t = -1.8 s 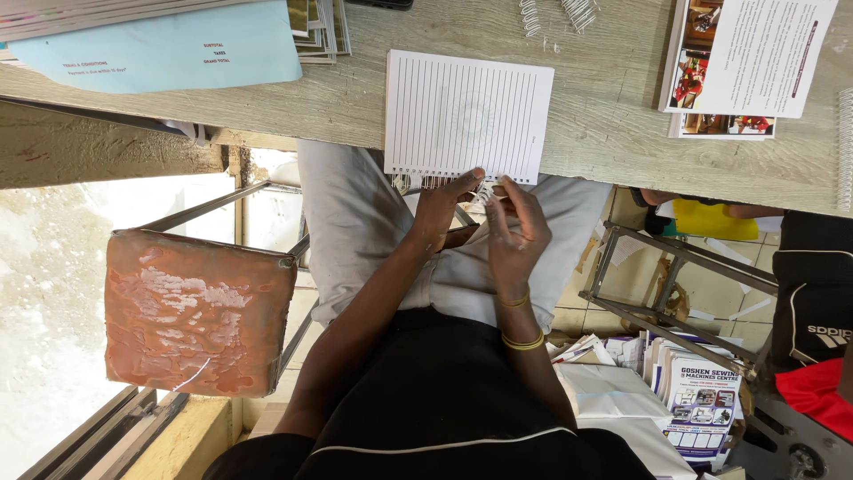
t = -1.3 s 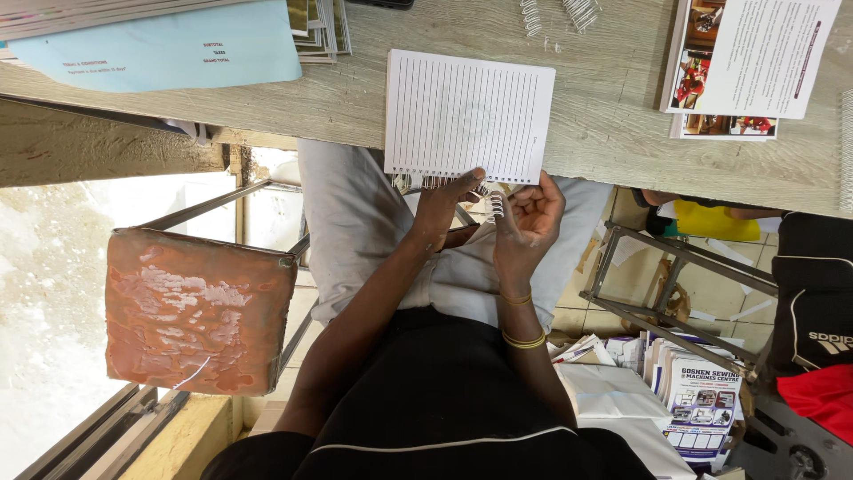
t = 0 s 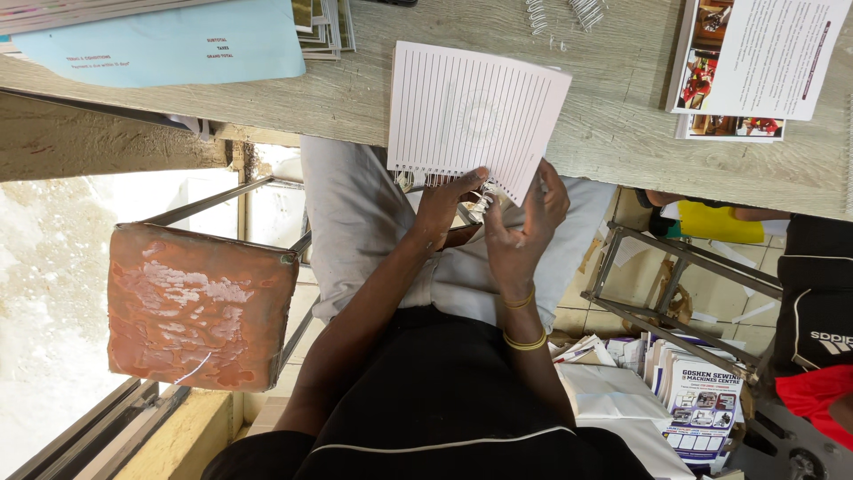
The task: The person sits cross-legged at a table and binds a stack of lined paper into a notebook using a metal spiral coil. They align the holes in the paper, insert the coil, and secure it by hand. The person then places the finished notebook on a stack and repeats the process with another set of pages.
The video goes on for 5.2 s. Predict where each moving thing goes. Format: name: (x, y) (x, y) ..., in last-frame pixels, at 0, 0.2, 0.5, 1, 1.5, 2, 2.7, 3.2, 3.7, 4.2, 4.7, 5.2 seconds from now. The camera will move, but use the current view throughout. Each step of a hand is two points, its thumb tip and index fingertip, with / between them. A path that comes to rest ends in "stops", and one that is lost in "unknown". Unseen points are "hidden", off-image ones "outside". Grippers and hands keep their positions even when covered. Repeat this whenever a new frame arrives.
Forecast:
right hand: (496, 193)/(533, 160) (496, 193)/(546, 158) (511, 195)/(547, 154) (547, 178)/(525, 171) (522, 164)/(552, 149) (525, 164)/(551, 146) (534, 173)/(516, 175) (495, 202)/(506, 194) (514, 191)/(530, 186) (511, 195)/(512, 190) (523, 188)/(532, 182) (515, 183)/(511, 188)

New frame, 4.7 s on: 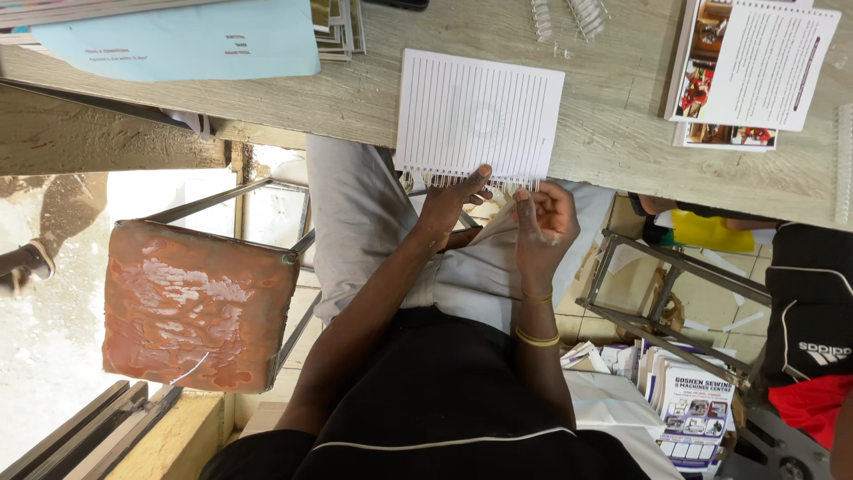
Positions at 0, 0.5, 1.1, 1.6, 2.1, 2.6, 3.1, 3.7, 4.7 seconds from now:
left hand: (485, 175)/(487, 182) (487, 171)/(487, 180) (494, 181)/(483, 203) (485, 174)/(478, 187) (420, 159)/(415, 187) (428, 184)/(423, 175) (430, 174)/(427, 175) (425, 173)/(417, 169) (429, 175)/(429, 178)
right hand: (526, 190)/(535, 186) (518, 186)/(514, 191) (506, 179)/(508, 185) (542, 179)/(537, 188) (538, 178)/(519, 206) (540, 175)/(516, 215) (498, 182)/(483, 196) (479, 186)/(473, 192) (542, 177)/(527, 190)

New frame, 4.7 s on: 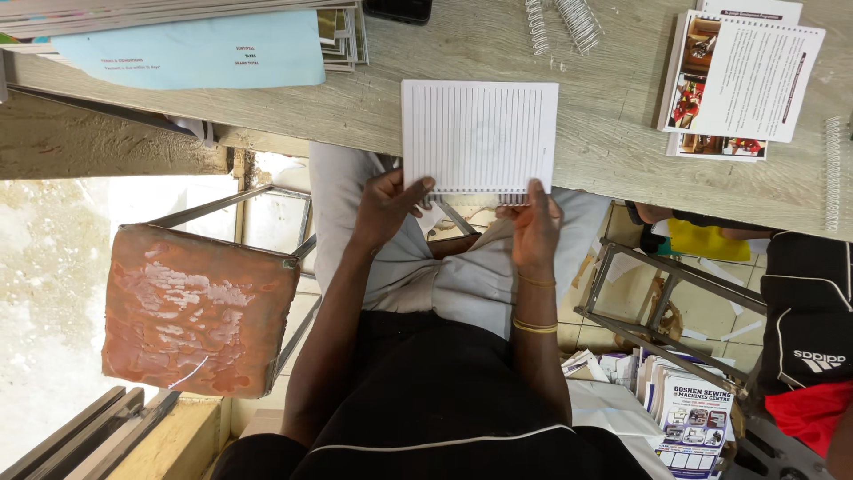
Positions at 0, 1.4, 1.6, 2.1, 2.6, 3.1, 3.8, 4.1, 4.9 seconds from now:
stack of punched lined pages: (478, 136) (514, 149) (638, 140) (514, 130) (530, 120) (501, 150) stops
white wire binding coil: (476, 197) (592, 171) (560, 177) (501, 189) (514, 186) (507, 190) stops
left hand: (430, 181)/(430, 184) (461, 169)/(468, 169) (436, 162)/(422, 116) (406, 153)/(410, 141) outside outside outside outside outside
right hand: (540, 184)/(526, 197) (585, 149)/(576, 134) (591, 186)/(602, 167) (497, 190)/(480, 165) (484, 174)/(491, 152) (470, 7)/outside outside outside outside

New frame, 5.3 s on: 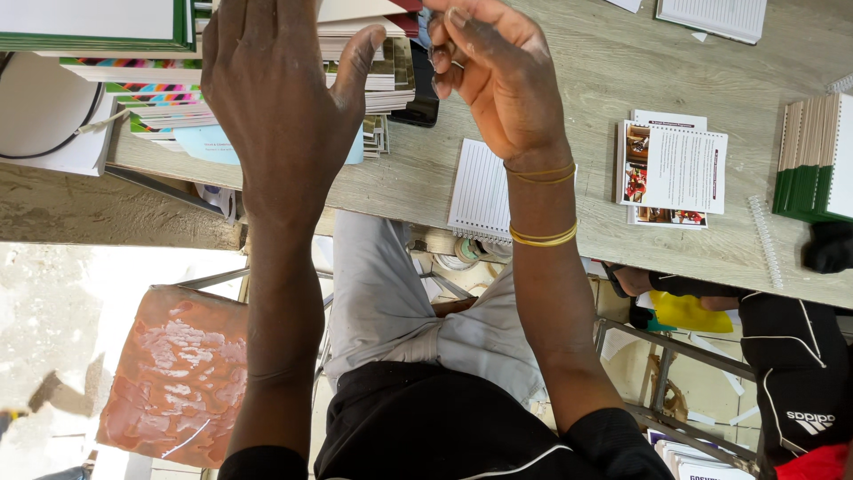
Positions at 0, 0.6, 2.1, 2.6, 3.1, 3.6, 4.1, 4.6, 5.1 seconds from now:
stack of punched lined pages: (496, 192) (496, 192) (496, 192) (496, 192) (496, 192) (496, 192) (496, 192) (513, 192) (515, 211)
white wire binding coil: (503, 240) (503, 240) (503, 240) (503, 240) (503, 240) (503, 240) (503, 240) (510, 240) (523, 262)
printed cover with maroon stripe: (349, 5) (376, 12) (383, 32) (386, 34) (415, 72) (491, 236) hidden hidden hidden
white cover with green edge: (88, 16) (88, 16) (154, 20) (141, 53) (126, 88) (578, 145) (552, 167) (580, 175) (680, 215)
left hand: (380, 15)/outside (372, 37)/(352, 7) (113, 15)/(76, 24) unknown
right hand: (454, 20)/(427, 5) outside/(471, 31) (476, 20)/(469, 69) (477, 28)/(472, 75) (495, 132)/(476, 150) (601, 203)/(586, 181) (570, 196)/(583, 168) (563, 209)/(569, 198) (635, 245)/(664, 236)

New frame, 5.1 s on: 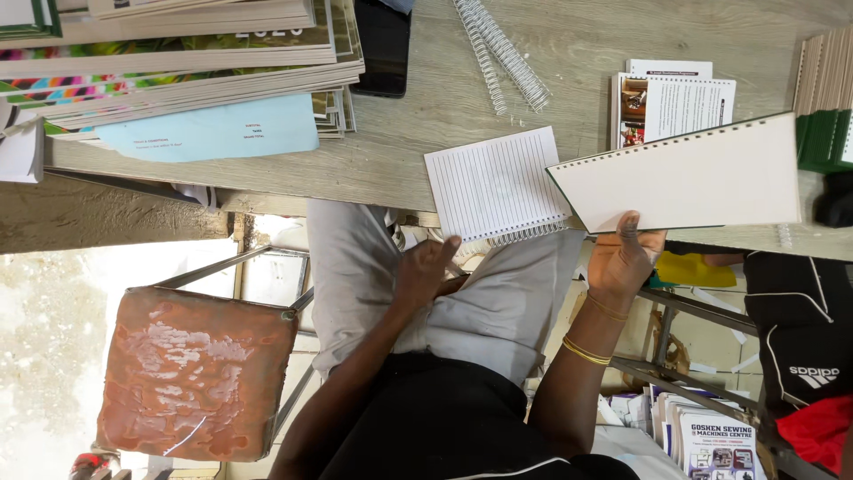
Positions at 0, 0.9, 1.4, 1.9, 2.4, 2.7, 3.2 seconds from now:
stack of punched lined pages: (498, 185) (429, 192) (429, 187) (430, 186) (428, 186) (453, 184) (511, 206)
white wire binding coil: (513, 236) (484, 197) (481, 195) (483, 194) (482, 194) (513, 202) (532, 263)
white cover with green edge: (682, 175) (608, 191) (551, 200) (533, 201) (530, 201) (541, 201) (485, 156)
left hand: (462, 237)/(450, 254) (471, 244)/(456, 233) (474, 241)/(454, 224) (474, 246)/(457, 232) (462, 237)/(467, 232) (472, 263)/(469, 246) (472, 267)/(440, 239)
right hand: (633, 211)/(664, 199) (603, 236)/(620, 212) (565, 235)/(571, 217) (549, 222)/(552, 224) (544, 228)/(545, 227) (538, 241)/(546, 222) (511, 267)/(518, 260)

